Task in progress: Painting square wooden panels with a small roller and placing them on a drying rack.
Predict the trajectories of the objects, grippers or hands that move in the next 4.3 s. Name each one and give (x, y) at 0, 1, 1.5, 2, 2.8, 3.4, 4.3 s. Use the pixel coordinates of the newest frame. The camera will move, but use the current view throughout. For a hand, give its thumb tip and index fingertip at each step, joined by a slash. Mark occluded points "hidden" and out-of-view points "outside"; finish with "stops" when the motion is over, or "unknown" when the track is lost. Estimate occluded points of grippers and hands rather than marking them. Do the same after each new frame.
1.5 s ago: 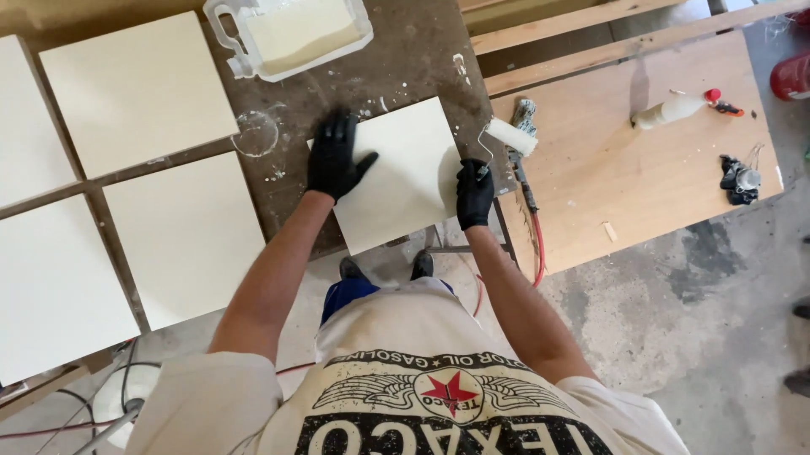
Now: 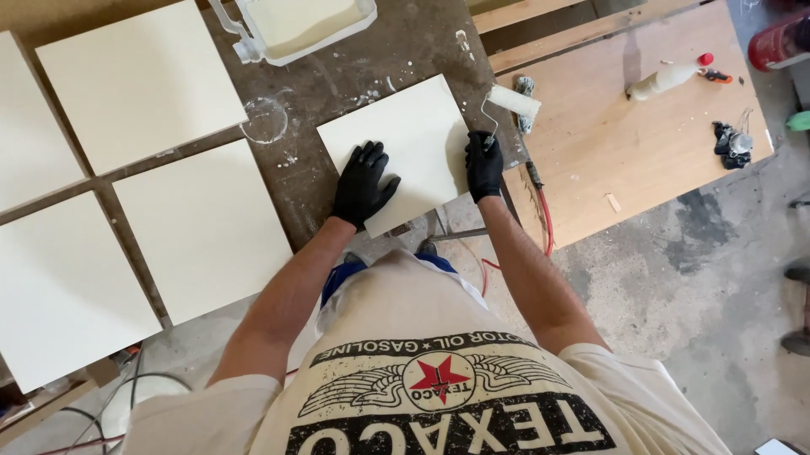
small white paint roller: (505, 111) (374, 132) (373, 128) (469, 80) (479, 79) (461, 46) (407, 60)
left hand: (399, 179)/(386, 157) (381, 171)/(373, 152) (381, 171)/(373, 150) (436, 221)/(429, 177) (395, 166)/(377, 121) (492, 174)/(469, 131) (395, 187)/(357, 159)
right hand: (487, 136)/(473, 135) (388, 151)/(397, 146) (389, 146)/(399, 143) (449, 117)/(445, 116) (464, 111)/(448, 120) (451, 87)/(442, 91) (412, 93)/(415, 82)

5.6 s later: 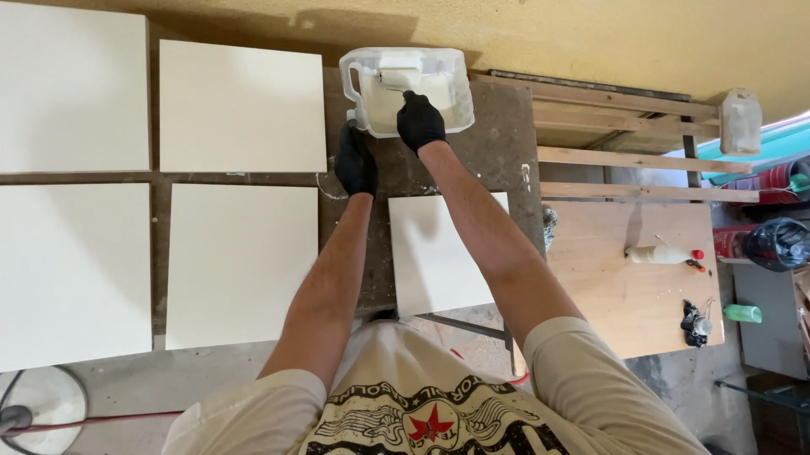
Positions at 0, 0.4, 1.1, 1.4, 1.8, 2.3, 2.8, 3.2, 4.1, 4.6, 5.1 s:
small white paint roller: (402, 80) (402, 86) (401, 88) (401, 88) (405, 80) (400, 87) (401, 81) (403, 85) (433, 284) (420, 246) (411, 224)
left hand: (349, 141)/(340, 123) (341, 144)/(341, 127) (347, 145)/(341, 129) (359, 143)/(349, 127) (366, 144)/(351, 127) (348, 142)/(344, 126) (366, 144)/(351, 128) (358, 145)/(357, 133) (340, 200)/(346, 183) (384, 284)/(378, 278) (384, 288)/(375, 264)
right hand: (405, 108)/(408, 92) (408, 109)/(412, 96) (407, 110)/(410, 96) (406, 109)/(408, 97) (409, 103)/(411, 90) (404, 110)/(406, 98) (405, 104)/(407, 91) (410, 109)/(407, 96) (443, 326)/(445, 301) (421, 286)/(424, 261) (419, 260)/(413, 251)

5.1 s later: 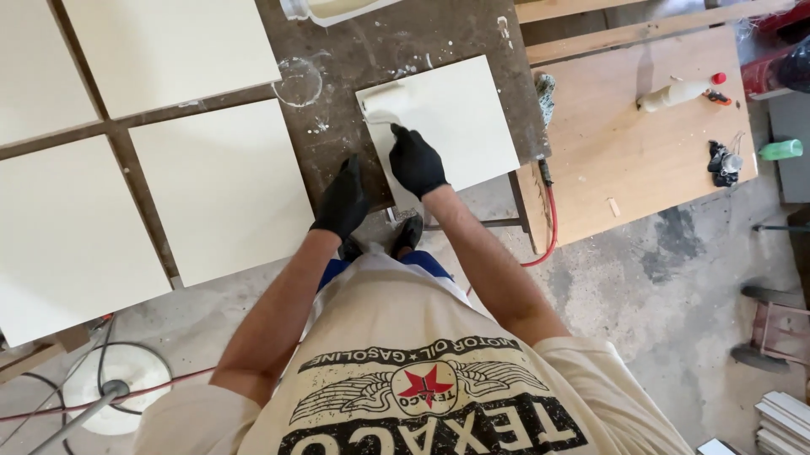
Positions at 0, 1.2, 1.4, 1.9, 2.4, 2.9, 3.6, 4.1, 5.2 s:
small white paint roller: (386, 111) (414, 103) (440, 168) (443, 131) (444, 99) (457, 86) (483, 123) (477, 87) (489, 132)
right hand: (404, 148)/(396, 140) (427, 143)/(424, 125) (449, 210)/(451, 186) (458, 165)/(457, 146) (468, 137)/(462, 122) (470, 115)/(466, 96) (493, 157)/(489, 141) (491, 115)/(488, 104) (512, 161)/(509, 152)

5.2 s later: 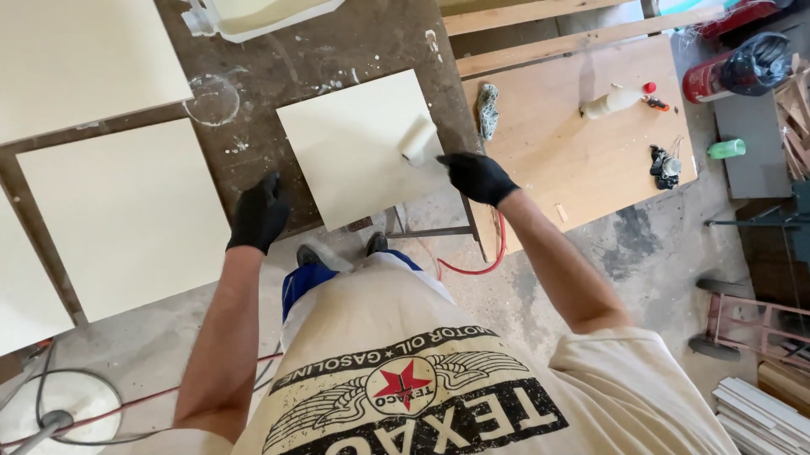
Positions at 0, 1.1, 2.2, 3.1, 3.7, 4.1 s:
small white paint roller: (423, 145) (416, 180) (386, 199) (335, 219) (334, 214) (306, 131)
left hand: (280, 192)/(278, 177) (272, 194)/(273, 177) (275, 192)/(275, 176) (281, 191)/(278, 178) (267, 197)/(264, 177) (276, 198)/(274, 198)
right hand: (448, 173)/(444, 165) (452, 179)/(442, 172) (422, 195)/(411, 190) (373, 220)/(358, 217) (343, 257)/(339, 228) (307, 165)/(307, 146)

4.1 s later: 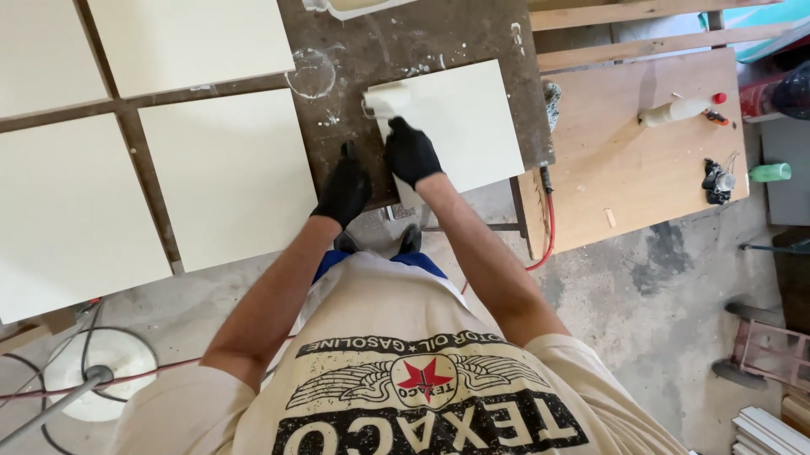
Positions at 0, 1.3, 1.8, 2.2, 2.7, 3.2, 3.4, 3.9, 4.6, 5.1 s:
small white paint roller: (389, 107) (419, 96) (440, 78) (428, 74) (429, 73) (488, 64) (503, 60) (490, 80) (506, 145) (488, 84)
left hand: (375, 164)/(370, 165) (367, 174)/(356, 159) (353, 179)/(343, 143) (355, 173)/(345, 145) (359, 168)/(345, 142) (358, 170)/(349, 142) (359, 168)/(347, 143) (363, 163)/(349, 146) (362, 159)/(349, 155) (360, 158)/(348, 154)
right hand: (385, 141)/(387, 122) (444, 108)/(444, 99) (471, 63)/(461, 72) (452, 60)/(450, 67) (460, 60)/(451, 64) (516, 55)/(509, 56) (528, 52)/(523, 55) (502, 105)/(502, 95) (515, 175)/(514, 163) (493, 110)/(492, 99)

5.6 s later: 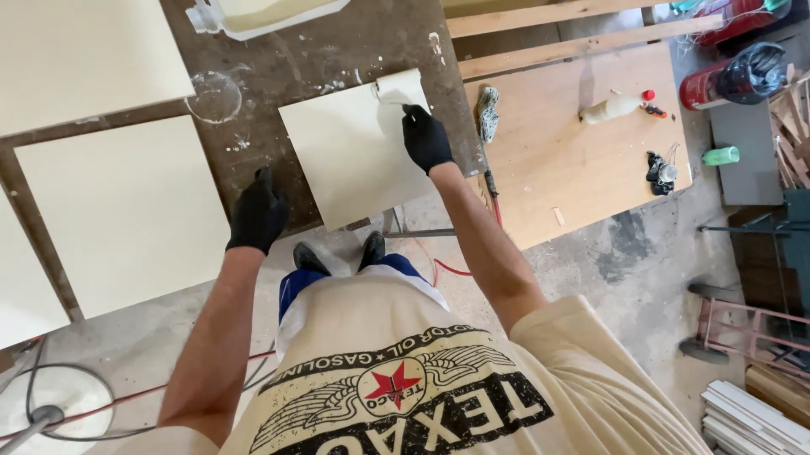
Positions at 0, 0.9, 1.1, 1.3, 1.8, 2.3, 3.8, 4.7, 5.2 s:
small white paint roller: (400, 94) (402, 197) (364, 113) (390, 199) (358, 181) (332, 170) (349, 209) (300, 130) (431, 81)
left hand: (278, 182)/(269, 173) (277, 189)/(268, 175) (276, 188)/(270, 177) (274, 189)/(272, 184) (276, 187)/(266, 172) (278, 196)/(275, 205) (277, 190)/(266, 175) stops
right hand: (406, 120)/(401, 109) (408, 220)/(405, 207) (374, 136)/(373, 125) (397, 228)/(395, 214) (368, 211)/(367, 200) (339, 205)/(338, 192) (378, 235)/(372, 225) (331, 120)/(322, 119) (461, 68)/(455, 78)

